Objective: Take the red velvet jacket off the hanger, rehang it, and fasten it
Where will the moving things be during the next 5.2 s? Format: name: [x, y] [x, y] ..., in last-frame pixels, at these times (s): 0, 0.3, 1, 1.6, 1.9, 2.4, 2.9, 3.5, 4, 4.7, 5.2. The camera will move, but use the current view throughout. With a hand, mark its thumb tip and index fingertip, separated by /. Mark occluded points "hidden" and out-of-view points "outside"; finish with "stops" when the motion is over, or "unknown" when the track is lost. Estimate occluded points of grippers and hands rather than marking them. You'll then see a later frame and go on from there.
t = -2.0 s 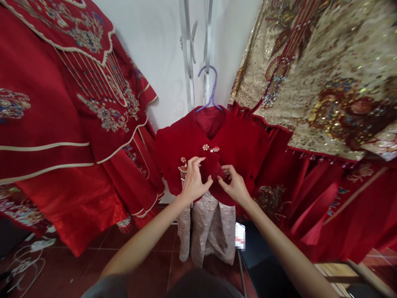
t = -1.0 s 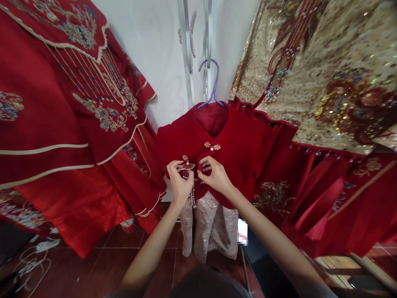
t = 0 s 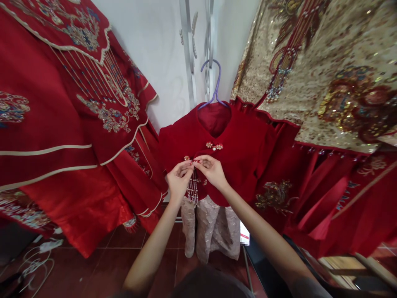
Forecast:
left hand: [193, 167]/[191, 162] [192, 167]/[191, 162] [195, 183]/[196, 178] [201, 188]/[199, 181] [205, 186]/[202, 178] [207, 188]/[204, 179] [204, 189]/[202, 184] [202, 187]/[203, 183] [198, 188]/[200, 184] [203, 187]/[201, 187] [192, 164]/[192, 166]
right hand: [195, 163]/[195, 161] [196, 164]/[193, 160] [211, 179]/[209, 176] [206, 185]/[207, 183] [216, 181]/[216, 179] [214, 181]/[214, 179] [207, 184]/[207, 182] [208, 183]/[207, 180] [217, 183]/[216, 179] [207, 186]/[207, 185] [222, 195]/[219, 192]

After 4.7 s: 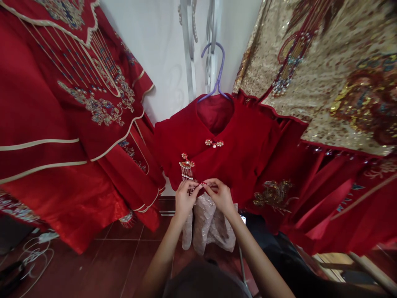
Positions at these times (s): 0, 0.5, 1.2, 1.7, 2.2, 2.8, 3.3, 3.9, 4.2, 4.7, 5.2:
red velvet jacket: [213, 151] [213, 153] [212, 152] [215, 152] [214, 152] [214, 141] [213, 134] [161, 159] [151, 163] [139, 171] [169, 175]
pink brocade sleeveless dress: [208, 222] [208, 222] [208, 222] [208, 222] [208, 222] [208, 222] [208, 222] [211, 194] [212, 195] [213, 197] [218, 194]
left hand: [200, 186]/[199, 186] [188, 162]/[189, 163] [190, 161]/[190, 161] [215, 146]/[214, 141] [214, 145]/[220, 147] [183, 137]/[186, 114] [167, 141]/[170, 130] [157, 125]/[159, 123] [152, 119]/[149, 119] [145, 131]/[144, 131] [177, 132]/[173, 134]
right hand: [204, 185]/[204, 183] [220, 195]/[217, 192] [214, 197]/[212, 193] [239, 217]/[238, 211] [233, 138]/[246, 120] [243, 140]/[236, 124] unknown

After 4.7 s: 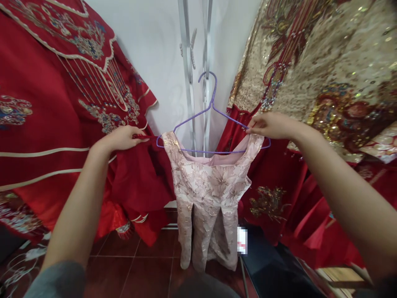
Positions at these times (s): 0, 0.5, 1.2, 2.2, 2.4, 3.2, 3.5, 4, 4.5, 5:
red velvet jacket: [141, 178] [170, 181] [167, 175] [170, 209] [167, 209] [196, 201] [194, 210] [195, 200] [154, 191] [155, 185]
pink brocade sleeveless dress: [208, 197] [213, 196] [213, 194] [228, 213] [225, 219] [240, 218] [238, 216] [235, 219] [217, 208] [217, 205]
left hand: [149, 141]/[148, 141] [178, 142]/[174, 144] [161, 126]/[156, 134] [168, 154]/[153, 165] [173, 163]/[163, 170] [208, 169]/[207, 169] [207, 170]/[206, 170] [213, 160]/[210, 163] [158, 150]/[154, 154] [159, 144]/[157, 146]
right hand: [248, 132]/[250, 132] [254, 134]/[251, 133] [271, 133]/[271, 133] [277, 150]/[275, 151] [278, 151]/[276, 152] [312, 145]/[311, 145] [297, 138]/[296, 138] [259, 131]/[257, 131] [258, 129]/[261, 134] [260, 128]/[262, 132]

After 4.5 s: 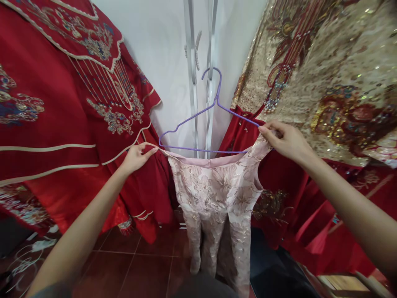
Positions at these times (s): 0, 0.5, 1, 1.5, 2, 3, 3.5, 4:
red velvet jacket: [155, 189] [157, 183] [157, 181] [158, 180] [180, 130] [203, 137] [211, 137] [211, 138]
pink brocade sleeveless dress: [216, 207] [216, 204] [221, 203] [218, 202] [216, 201] [210, 198] stops
left hand: [160, 149]/[156, 153] [161, 143]/[160, 144] unknown
right hand: [259, 130]/[262, 135] [261, 129]/[264, 133] [260, 127]/[263, 127] [251, 124]/[258, 136] [249, 117]/[252, 135] [217, 135]/[210, 129] unknown

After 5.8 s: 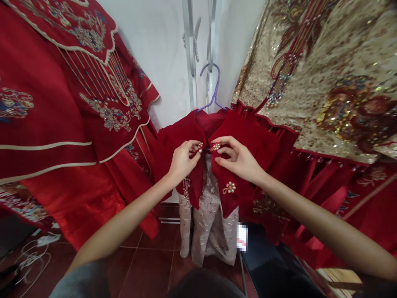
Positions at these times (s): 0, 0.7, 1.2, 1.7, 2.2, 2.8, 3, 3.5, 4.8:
left hand: [199, 153]/[202, 144] [209, 150]/[205, 142] [209, 150]/[210, 148] [212, 149]/[210, 150] [213, 148]/[213, 151] [209, 150]/[212, 146] [210, 169]/[207, 153] [215, 178]/[216, 156] [191, 166]/[188, 162]
right hand: [215, 158]/[213, 145] [219, 148]/[219, 145] [216, 145]/[217, 143] [214, 148]/[217, 141] [216, 147]/[218, 141] [218, 156]/[228, 139] [212, 181]/[220, 165] [233, 189]/[224, 175] [195, 163]/[193, 159]

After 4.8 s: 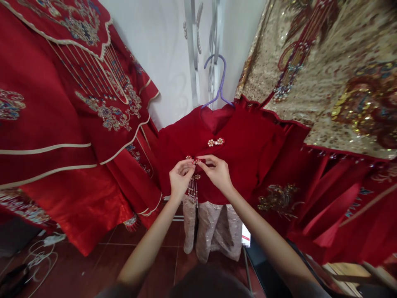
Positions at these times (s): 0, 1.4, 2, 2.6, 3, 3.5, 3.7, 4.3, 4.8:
left hand: [195, 166]/[192, 162] [202, 191]/[200, 186] [205, 191]/[202, 186] [199, 188]/[198, 185] [198, 188]/[197, 185] [205, 190]/[204, 186] [205, 189]/[204, 187] stops
right hand: [200, 162]/[198, 158] [208, 187]/[210, 183] [208, 187]/[208, 185] [216, 183]/[214, 181] [219, 185]/[218, 183] [209, 187]/[210, 184] stops

